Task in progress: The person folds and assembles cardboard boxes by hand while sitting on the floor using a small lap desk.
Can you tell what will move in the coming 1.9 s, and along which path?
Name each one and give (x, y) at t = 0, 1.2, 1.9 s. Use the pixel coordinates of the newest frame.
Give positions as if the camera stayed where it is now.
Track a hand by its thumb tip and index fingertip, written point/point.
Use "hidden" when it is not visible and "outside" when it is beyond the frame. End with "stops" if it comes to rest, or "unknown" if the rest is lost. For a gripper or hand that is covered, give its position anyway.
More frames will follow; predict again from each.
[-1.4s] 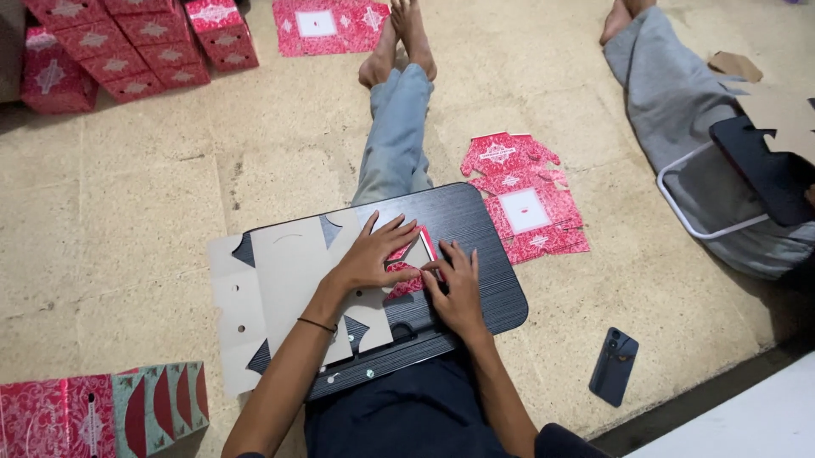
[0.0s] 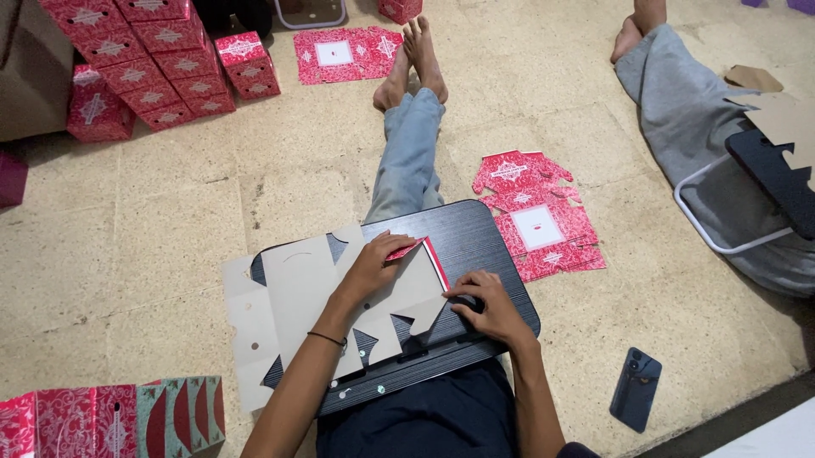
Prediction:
left hand: (400, 259)/(418, 239) (429, 300)/(416, 261) (431, 273)/(424, 239)
right hand: (450, 308)/(445, 298) (434, 274)/(437, 261) (428, 279)/(429, 248)

